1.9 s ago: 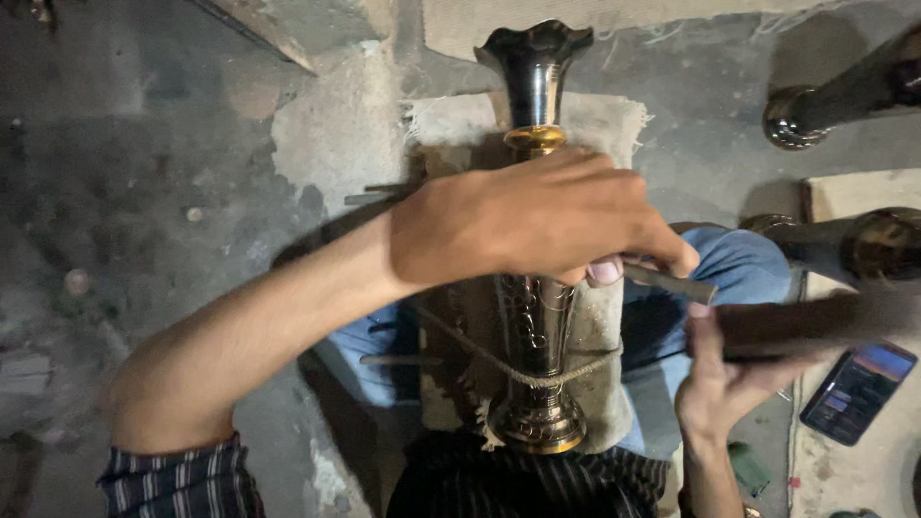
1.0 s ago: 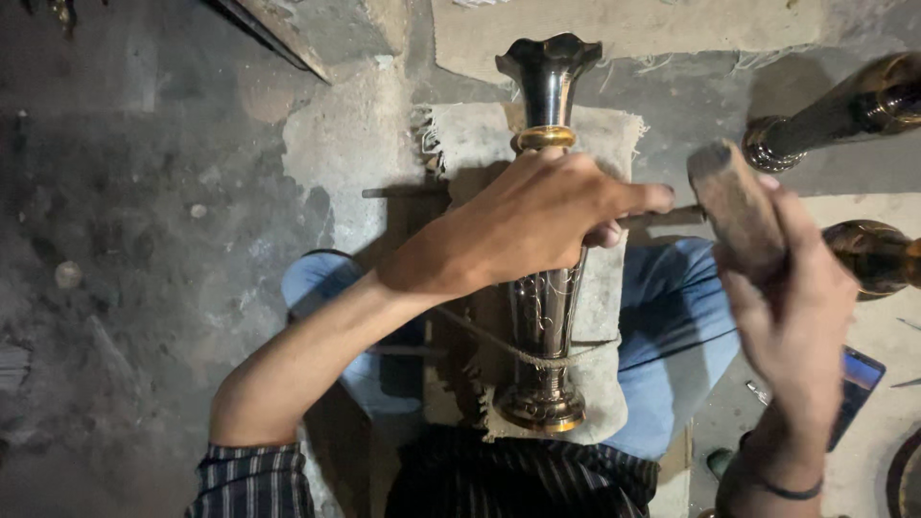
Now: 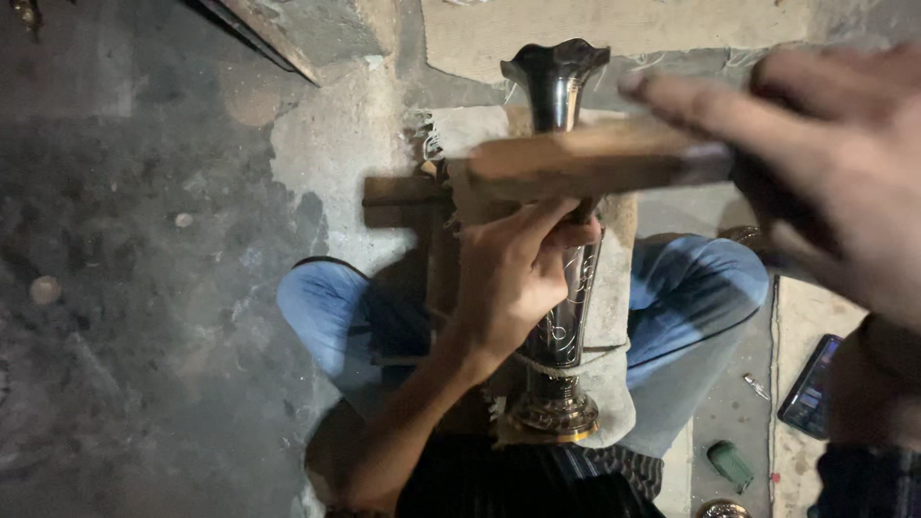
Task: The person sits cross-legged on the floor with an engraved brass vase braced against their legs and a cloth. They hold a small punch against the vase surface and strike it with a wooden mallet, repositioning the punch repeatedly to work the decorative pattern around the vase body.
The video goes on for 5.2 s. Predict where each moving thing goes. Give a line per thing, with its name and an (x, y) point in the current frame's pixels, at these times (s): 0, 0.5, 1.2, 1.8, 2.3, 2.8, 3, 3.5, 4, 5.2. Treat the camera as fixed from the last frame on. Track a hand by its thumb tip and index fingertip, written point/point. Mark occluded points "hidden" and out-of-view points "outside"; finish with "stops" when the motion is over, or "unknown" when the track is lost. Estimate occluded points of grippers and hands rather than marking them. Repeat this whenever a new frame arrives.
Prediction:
small metal punch: (583, 211) (522, 237) (638, 227) (647, 246) (635, 262) (639, 263) (639, 263) (639, 233) (612, 204) (500, 176)
wooden mallet stick: (619, 161) (649, 188) (767, 270) (747, 267) (788, 300) (816, 300) (812, 298) (842, 243) (721, 166) (751, 243)
left hand: (575, 229)/(586, 196) (547, 257)/(545, 232) (613, 217)/(654, 209) (620, 245)/(673, 229) (597, 254)/(664, 242) (588, 241)/(666, 239) (601, 233)/(675, 233) (587, 234)/(644, 212) (586, 224)/(613, 187) (528, 200)/(514, 182)
right hand: (733, 201)/(664, 88) (700, 251)/(722, 128) (696, 291)/(734, 265) (709, 278)/(783, 224) (705, 310)/(777, 280) (730, 297)/(816, 273) (730, 294)/(806, 262) (757, 254)/(840, 192) (784, 214)/(778, 113) (701, 273)/(748, 269)

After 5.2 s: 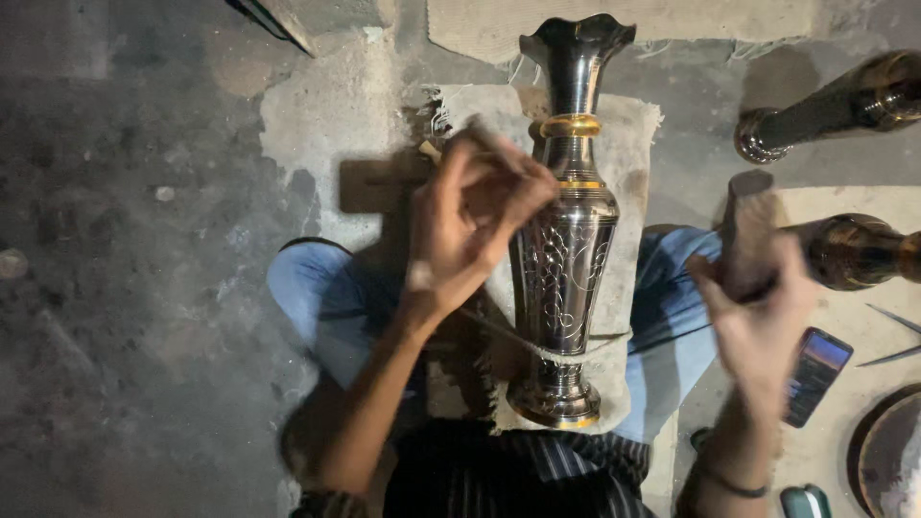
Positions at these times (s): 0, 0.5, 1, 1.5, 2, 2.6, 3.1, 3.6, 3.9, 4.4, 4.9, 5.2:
small metal punch: (509, 158) (649, 212) (652, 222) (653, 249) (653, 255) (619, 219) (557, 224) (519, 236) (558, 203) (643, 230) (648, 250) (654, 269)
wooden mallet stick: (748, 237) (761, 246) (834, 269) (830, 305) (815, 306) (753, 196) (590, 177) (591, 177) (774, 171) (787, 247) (787, 275) (823, 312)
left hand: (538, 185)/(524, 165) (613, 208)/(664, 185) (611, 224)/(670, 201) (599, 224)/(689, 226) (610, 235)/(698, 234) (571, 217)/(621, 199) (558, 227)/(567, 218) (531, 243)/(544, 237) (579, 237)/(573, 218) (621, 242)/(637, 224) (593, 228)/(660, 229) (617, 254)/(704, 247)
right hand: (697, 265)/(744, 263) (698, 264)/(745, 249) (752, 262)/(879, 212) (728, 279)/(862, 261) (731, 295)/(831, 278) (787, 245)/(816, 183) (702, 170)/(615, 109) (683, 206)/(620, 80) (698, 234)/(756, 193) (750, 270)/(796, 239) (792, 277)/(819, 262) (763, 289)/(844, 274)

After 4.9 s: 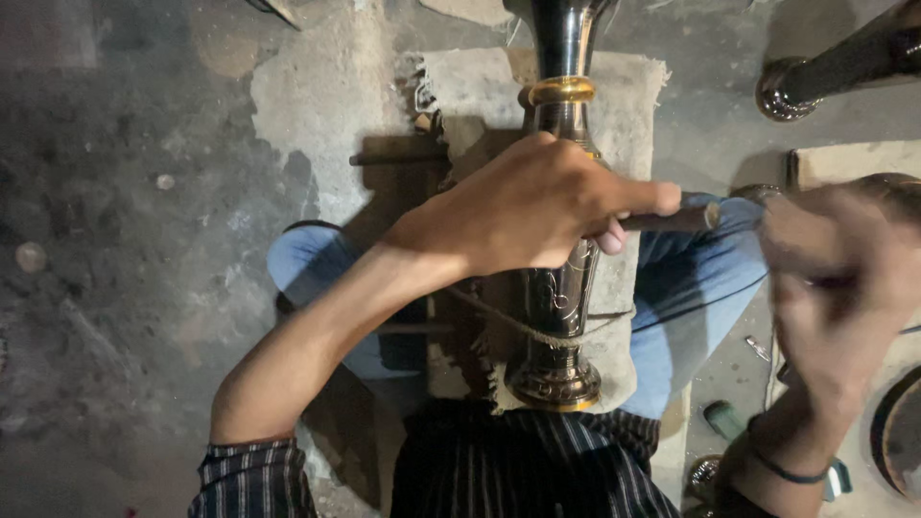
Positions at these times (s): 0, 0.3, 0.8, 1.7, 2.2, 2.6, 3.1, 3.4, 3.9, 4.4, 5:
small metal punch: (653, 222) (660, 242) (643, 207) (635, 211) (563, 195) (578, 183) (583, 195) (608, 192) (613, 216) (579, 216) (526, 239)
wooden mallet stick: (809, 242) (846, 281) (861, 246) (875, 240) (752, 256) (789, 150) (659, 135) (863, 89) (881, 149) (610, 164) (556, 176)
left hand: (595, 200)/(666, 199) (620, 227)/(713, 217) (624, 222)/(633, 204) (616, 223)/(646, 203) (572, 235)/(579, 190) (561, 205)/(578, 183) (582, 213)/(603, 177) (588, 216)/(608, 183) (599, 241)/(621, 203) (574, 231)/(585, 217) (538, 253)/(536, 247)
right hand: (814, 244)/(845, 227) (781, 258)/(872, 239) (803, 259)/(831, 226) (794, 268)/(842, 231) (691, 247)/(721, 243) (734, 188)/(782, 162) (735, 153)/(738, 35) (759, 168)/(787, 92) (780, 159)/(842, 57) (732, 183)/(724, 101) (725, 159)/(661, 77)

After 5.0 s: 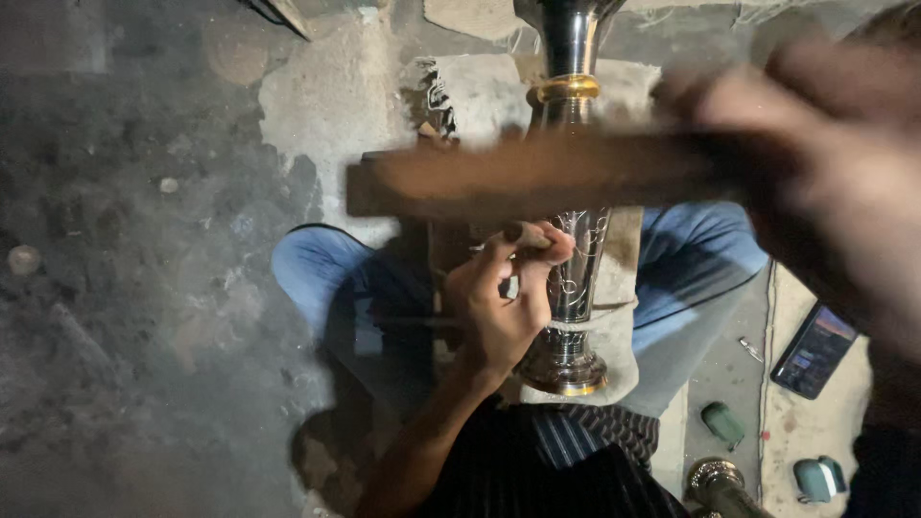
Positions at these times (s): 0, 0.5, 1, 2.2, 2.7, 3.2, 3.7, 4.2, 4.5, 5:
small metal punch: (530, 237) (544, 205) (586, 199) (642, 267) (637, 229) (612, 220) (556, 233) (525, 222) (575, 217) (598, 225)
wooden mallet stick: (561, 173) (747, 189) (777, 161) (734, 276) (830, 204) (716, 174) (557, 178) (679, 181) (751, 169) (743, 171)
left hand: (542, 251)/(540, 245) (562, 233)/(551, 209) (578, 227)/(591, 194) (572, 228)/(666, 235) (595, 246)/(641, 217) (598, 244)/(609, 211) (551, 247)/(560, 233) (559, 236)/(554, 229) (568, 237)/(594, 204) (579, 247)/(600, 213)
right hand: (719, 156)/(660, 79) (680, 229)/(709, 225) (733, 201)/(765, 175) (702, 266)/(755, 246) (757, 226)/(803, 189) (766, 212)/(775, 119) (722, 181)/(637, 93) (719, 218)/(742, 130) (681, 230)/(719, 211) (770, 198)/(788, 146)

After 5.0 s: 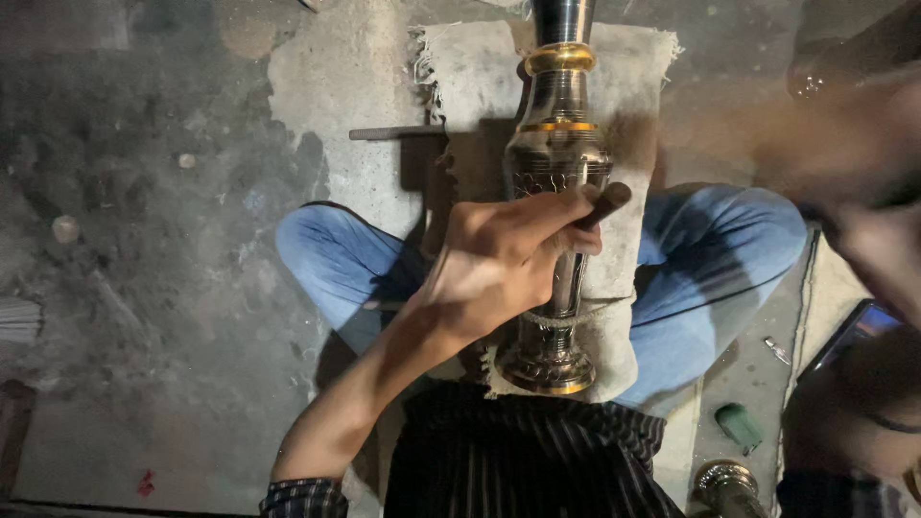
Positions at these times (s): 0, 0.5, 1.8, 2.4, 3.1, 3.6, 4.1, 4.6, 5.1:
small metal punch: (599, 210) (630, 223) (661, 246) (588, 206) (490, 237) (592, 238) (603, 231) (613, 219) (640, 239)
wooden mallet stick: (777, 151) (767, 189) (868, 267) (873, 97) (661, 190) (756, 220) (720, 180) (749, 159) (826, 260)
left hand: (579, 233)/(600, 197) (575, 220)/(622, 200) (596, 221)/(679, 217) (571, 231)/(589, 204) (503, 243)/(523, 248) (571, 246)/(600, 229) (552, 261)/(592, 223) (547, 239)/(605, 205) (570, 242)/(657, 219)
right hand: (806, 182)/(833, 122) (765, 232)/(785, 174) (769, 250)/(834, 229) (747, 108)/outside (753, 233)/(742, 140) (683, 250)/(704, 254) (755, 220)/(766, 140) (760, 222)/(763, 166) (744, 239)/(821, 217)

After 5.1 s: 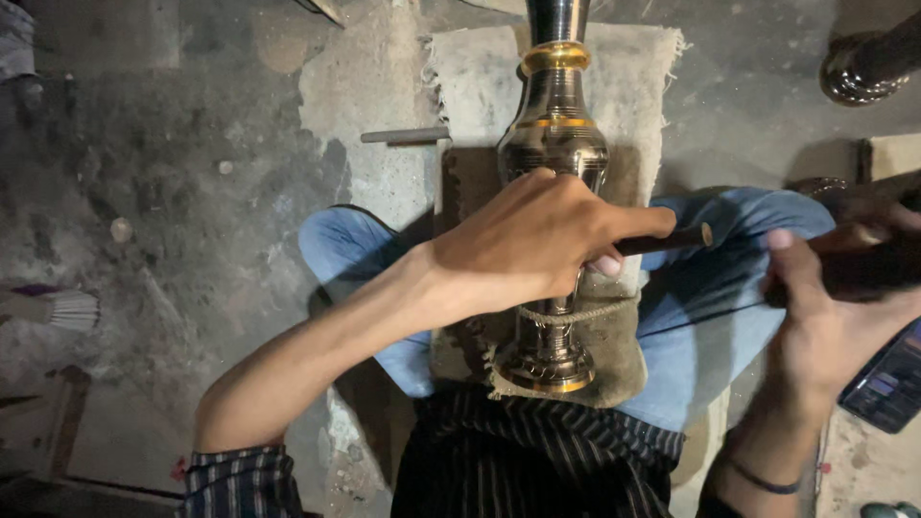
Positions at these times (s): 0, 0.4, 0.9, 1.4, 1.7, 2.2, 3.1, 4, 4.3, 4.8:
small metal punch: (651, 242) (663, 277) (670, 261) (645, 233) (587, 235) (592, 237) (600, 240) (637, 246) (648, 267) (665, 304)
wooden mallet stick: (856, 266) (766, 293) (785, 259) (781, 185) (791, 122) (576, 227) (716, 218) (778, 237) (750, 258) (799, 331)
left hand: (580, 245)/(669, 222) (597, 239)/(690, 254) (598, 227)/(699, 227) (563, 240)/(636, 226) (575, 256)/(594, 217) (555, 271)/(550, 265) (564, 259)/(591, 236) (551, 254)/(646, 229) (581, 264)/(664, 244) (615, 287)/(738, 283)
right hand: (766, 244)/(850, 220) (729, 278)/(801, 268) (765, 247)/(815, 227) (776, 202)/(824, 143) (776, 201)/(751, 120) (646, 182)/(594, 100) (667, 261)/(712, 234) (752, 265)/(790, 193) (728, 275)/(783, 215) (704, 313)/(807, 309)

